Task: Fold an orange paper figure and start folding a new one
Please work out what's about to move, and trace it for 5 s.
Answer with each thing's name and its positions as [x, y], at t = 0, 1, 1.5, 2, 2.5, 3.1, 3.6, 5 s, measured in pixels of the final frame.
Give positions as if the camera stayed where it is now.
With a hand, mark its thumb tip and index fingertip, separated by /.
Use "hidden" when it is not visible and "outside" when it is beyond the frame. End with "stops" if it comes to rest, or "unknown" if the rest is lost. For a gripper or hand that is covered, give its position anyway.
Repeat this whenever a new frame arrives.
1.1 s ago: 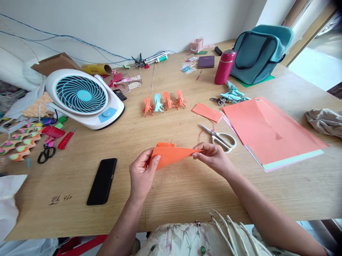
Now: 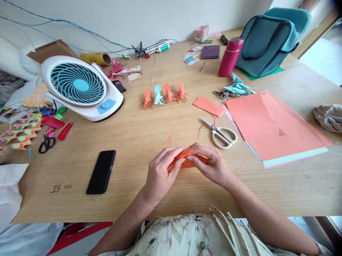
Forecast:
partly folded orange paper: [185, 159] [188, 160] [188, 160] [189, 160] [189, 159] [190, 156] [189, 151] [189, 150]
left hand: [182, 159]/[187, 151] [186, 157]/[189, 153] [187, 158]/[190, 154] [187, 158]/[190, 156] [187, 157]/[190, 155] [182, 157]/[184, 149] [164, 153]/[165, 148] [161, 149]/[161, 147]
right hand: [188, 158]/[183, 158] [191, 154]/[190, 156] [192, 154]/[192, 155] [191, 154]/[189, 152] [192, 153]/[190, 153] [199, 146]/[199, 147] [210, 137]/[210, 138] [211, 137]/[212, 139]

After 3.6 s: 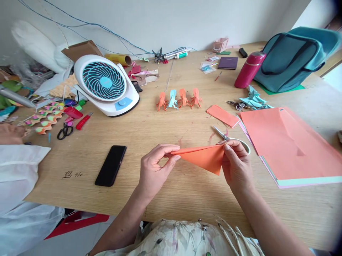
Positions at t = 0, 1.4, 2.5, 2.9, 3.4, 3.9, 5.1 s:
partly folded orange paper: [203, 157] [204, 156] [188, 167] [189, 165] [192, 165] [193, 164] [201, 161]
left hand: [178, 155]/[180, 151] [175, 151]/[175, 149] [181, 140]/[179, 143] [188, 139]/[187, 142] [192, 141]/[192, 143] [192, 141]/[193, 143] [206, 169]/[199, 146]
right hand: [225, 146]/[225, 147] [226, 147]/[227, 148] [210, 173]/[209, 175] [212, 172]/[207, 171] [218, 184]/[207, 173] [218, 182]/[207, 170] [219, 186]/[208, 178]

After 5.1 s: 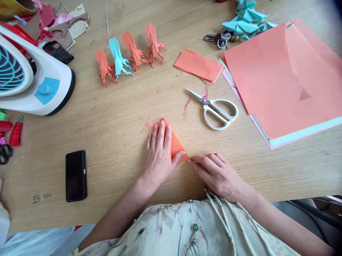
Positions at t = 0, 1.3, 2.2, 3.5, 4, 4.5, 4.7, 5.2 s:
partly folded orange paper: [175, 146] [171, 150] [170, 153] [171, 153] [172, 152] [174, 145] [174, 146] [177, 148]
left hand: [185, 152]/[171, 125] [173, 144]/[166, 123] [172, 137]/[166, 119] [176, 138]/[167, 120] [173, 133]/[170, 119] [170, 136]/[168, 122] [169, 136]/[169, 123] [177, 139]/[169, 120]

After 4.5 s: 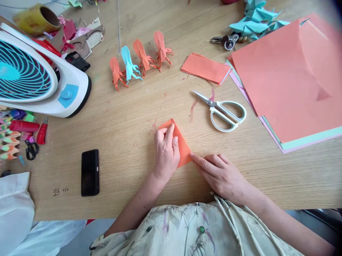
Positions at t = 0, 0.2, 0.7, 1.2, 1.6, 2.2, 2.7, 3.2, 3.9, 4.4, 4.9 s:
partly folded orange paper: [180, 146] [180, 147] [184, 149] [182, 144] [184, 147] [183, 144] [177, 144] [180, 145] [179, 144] [169, 137] [169, 136]
left hand: [176, 137]/[175, 124] [176, 137]/[176, 124] [183, 140]/[176, 121] [189, 142]/[175, 121] [186, 140]/[174, 120] [187, 139]/[175, 120] [189, 137]/[174, 120] [191, 138]/[179, 118] [199, 141]/[185, 117] [199, 141]/[186, 118] [200, 140]/[192, 119]
right hand: [202, 171]/[194, 164] [202, 172]/[195, 164] [203, 171]/[194, 164] [202, 172]/[193, 163] [202, 171]/[193, 165] [202, 172]/[193, 165] [202, 172]/[192, 164] [209, 173]/[195, 163] [216, 165]/[203, 159] stops

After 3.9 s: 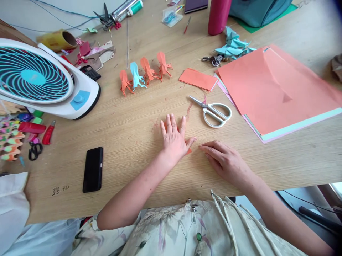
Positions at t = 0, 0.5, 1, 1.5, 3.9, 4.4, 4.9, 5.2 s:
partly folded orange paper: [177, 141] [169, 135] [169, 133] [169, 133] [166, 139] [157, 135] [160, 137] [161, 139]
left hand: [195, 137]/[182, 117] [195, 137]/[183, 118] [195, 137]/[188, 119] [200, 139]/[195, 118] [154, 123]/[153, 120] [138, 121]/[138, 119] [142, 121]/[142, 121] [147, 124]/[148, 122]

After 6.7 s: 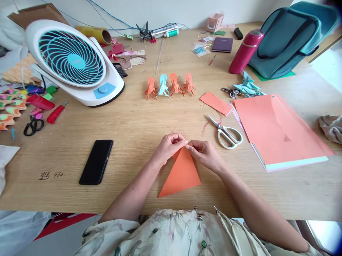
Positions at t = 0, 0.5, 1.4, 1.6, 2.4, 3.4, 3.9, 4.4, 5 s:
partly folded orange paper: [181, 174] [174, 161] [175, 140] [176, 138] [185, 143] [187, 138] [186, 134] [183, 136] [180, 142]
left hand: [189, 141]/[184, 147] [173, 130]/[168, 136] [172, 134]/[171, 136] [176, 138]/[174, 136] [174, 137]/[177, 142] [193, 151]/[191, 148] [186, 141]/[176, 151] [175, 133]/[172, 144] [151, 122]/[154, 125]
right hand: [185, 146]/[195, 154] [183, 152]/[194, 160] [191, 146]/[197, 155] [193, 144]/[198, 152] [203, 137]/[192, 148] [200, 136]/[197, 143] [195, 143]/[190, 140] [186, 151]/[187, 152] [187, 155]/[194, 157]

